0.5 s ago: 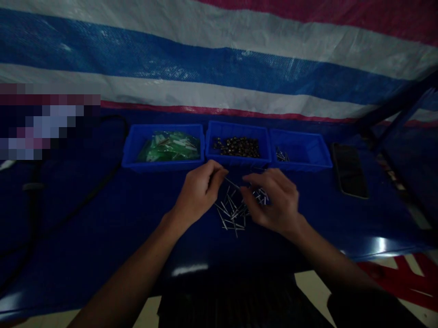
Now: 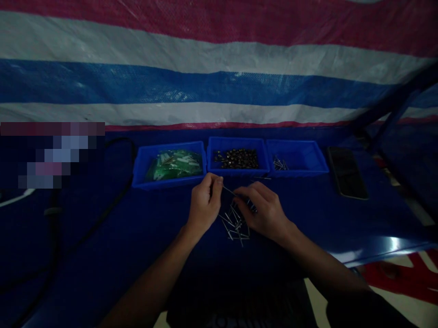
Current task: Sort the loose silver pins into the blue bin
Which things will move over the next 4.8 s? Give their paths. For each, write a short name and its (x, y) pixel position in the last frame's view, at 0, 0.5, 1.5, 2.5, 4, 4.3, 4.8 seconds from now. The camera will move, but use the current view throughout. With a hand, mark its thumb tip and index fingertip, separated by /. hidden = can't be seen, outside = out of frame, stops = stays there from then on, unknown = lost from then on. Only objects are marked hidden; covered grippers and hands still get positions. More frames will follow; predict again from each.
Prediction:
silver pin: hidden hidden (232, 199) (238, 198) (299, 154) hidden hidden
left hand: (221, 179)/(221, 189) (229, 182)/(228, 193) (225, 195)/(228, 199) (229, 189)/(226, 203) (235, 205)/(234, 201) (234, 205)/(233, 205) (231, 194)/(232, 197)
right hand: (238, 200)/(234, 195) (247, 190)/(245, 192) (299, 160)/(297, 156) (244, 201)/(240, 199) (311, 161)/(305, 163) (299, 162)/(298, 156) (245, 200)/(239, 195)

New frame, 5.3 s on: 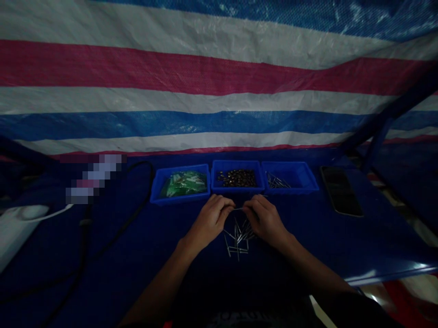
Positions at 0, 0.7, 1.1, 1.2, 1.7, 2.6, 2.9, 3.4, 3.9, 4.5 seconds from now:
silver pin: (239, 209) (295, 177) hidden hidden hidden hidden hidden hidden hidden hidden
silver pin: hidden hidden (241, 216) (238, 211) (239, 209) (279, 178) hidden hidden hidden hidden
silver pin: hidden hidden hidden hidden hidden hidden (237, 225) (235, 216) (236, 213) (292, 176)
left hand: (232, 207)/(234, 209) (234, 220)/(240, 220) (234, 214)/(234, 215) (233, 211)/(234, 213) (231, 209)/(232, 213) (231, 230)/(237, 231) (232, 223)/(232, 225) (231, 213)/(230, 219) (232, 212)/(231, 218) (226, 236)/(228, 226)
right hand: (245, 209)/(243, 210) (305, 183)/(304, 181) (260, 199)/(259, 195) (246, 213)/(244, 210) (247, 213)/(244, 211) (281, 185)/(288, 173) (261, 199)/(259, 192) (240, 218)/(241, 219) (244, 213)/(246, 219) (303, 186)/(302, 185)

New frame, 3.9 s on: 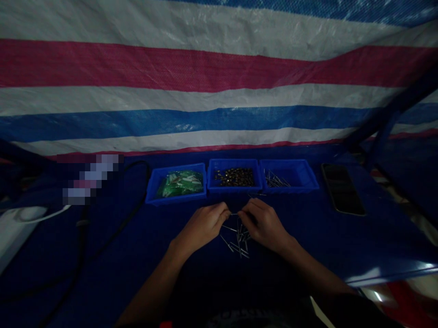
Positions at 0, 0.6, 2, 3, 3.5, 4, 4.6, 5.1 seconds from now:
silver pin: (233, 214) (291, 176) hidden hidden hidden hidden hidden hidden
silver pin: hidden (230, 228) (235, 216) (281, 180) hidden hidden hidden hidden
silver pin: hidden hidden hidden hidden (231, 228) (237, 217) (240, 195) (235, 147)
left hand: (229, 213)/(228, 219) (223, 237)/(225, 227) (229, 216)/(226, 224) (231, 238)/(233, 229) (229, 226)/(230, 230) (233, 216)/(237, 217) (234, 196)/(236, 187) (231, 156)/(236, 153)
right hand: (241, 214)/(243, 220) (301, 186)/(301, 186) (243, 213)/(242, 218) (289, 184)/(290, 177) (256, 207)/(253, 204) (248, 213)/(246, 212) (250, 204)/(246, 196) (246, 148)/(249, 165)

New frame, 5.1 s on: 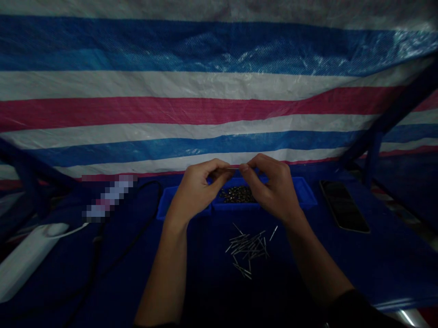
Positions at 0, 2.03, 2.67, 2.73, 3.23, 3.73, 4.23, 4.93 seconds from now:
silver pin: hidden hidden (247, 223) (247, 220) (249, 223) (239, 213) (245, 219) (247, 222)
left hand: (232, 175)/(237, 173) (229, 228)/(245, 227) (239, 222)/(241, 225) (240, 222)/(242, 225) (244, 222)/(243, 226) unknown
right hand: (243, 169)/(246, 182) (299, 157)/(299, 146) unknown

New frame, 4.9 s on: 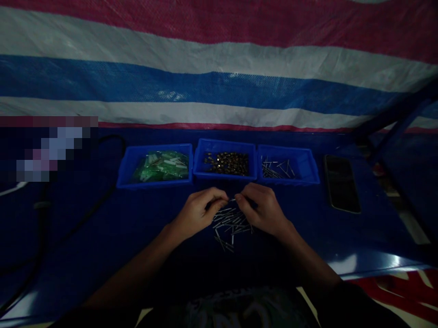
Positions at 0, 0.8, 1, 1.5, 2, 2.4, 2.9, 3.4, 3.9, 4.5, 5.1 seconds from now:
silver pin: hidden (224, 209) (220, 203) (222, 202) (222, 199) (224, 198) (287, 162) hidden hidden hidden hidden
silver pin: hidden hidden hidden hidden hidden hidden (212, 214) (216, 211) (217, 199) (220, 199) (256, 172)
left hand: (224, 201)/(228, 200) (218, 206)/(220, 209) (215, 201)/(218, 204) (216, 199)/(216, 206) (217, 200)/(216, 204) (218, 200)/(216, 202) (207, 222)/(205, 215) (208, 210)/(207, 211) (210, 194)/(209, 203) (213, 196)/(211, 203) (218, 214)/(217, 208)
right hand: (238, 197)/(244, 207) (247, 192)/(243, 186) (226, 211)/(222, 206) (228, 205)/(227, 204) (229, 201)/(231, 204) (233, 199)/(232, 198) (292, 168)/(294, 163) (237, 197)/(232, 193) (226, 205)/(223, 202) (228, 199)/(230, 204) (267, 182)/(268, 181)

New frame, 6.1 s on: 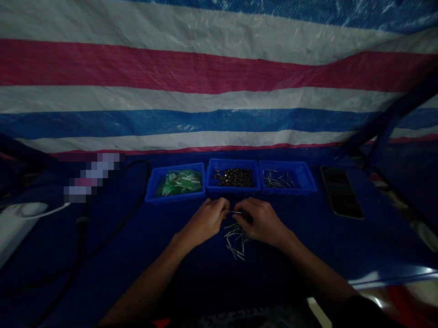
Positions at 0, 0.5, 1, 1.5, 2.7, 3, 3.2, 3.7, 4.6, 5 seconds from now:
silver pin: (235, 212) (234, 209) (237, 208) (238, 200) hidden hidden hidden hidden hidden hidden
silver pin: hidden hidden hidden hidden (233, 216) (231, 215) (230, 210) (234, 208) (269, 178) hidden
left hand: (225, 212)/(227, 215) (231, 212)/(230, 212) (231, 212)/(231, 214) (234, 231)/(232, 222) (226, 218)/(228, 215) (224, 213)/(224, 215) (225, 210)/(225, 212) (232, 213)/(231, 216) (233, 217)/(231, 219) (229, 209)/(228, 212)
right hand: (237, 215)/(235, 213) (241, 210)/(238, 209) (243, 204)/(249, 214) (247, 202)/(246, 202) (240, 210)/(236, 206) (236, 216)/(235, 214) (237, 212)/(236, 213) (240, 205)/(241, 209) (271, 184)/(269, 179) (240, 212)/(236, 210)

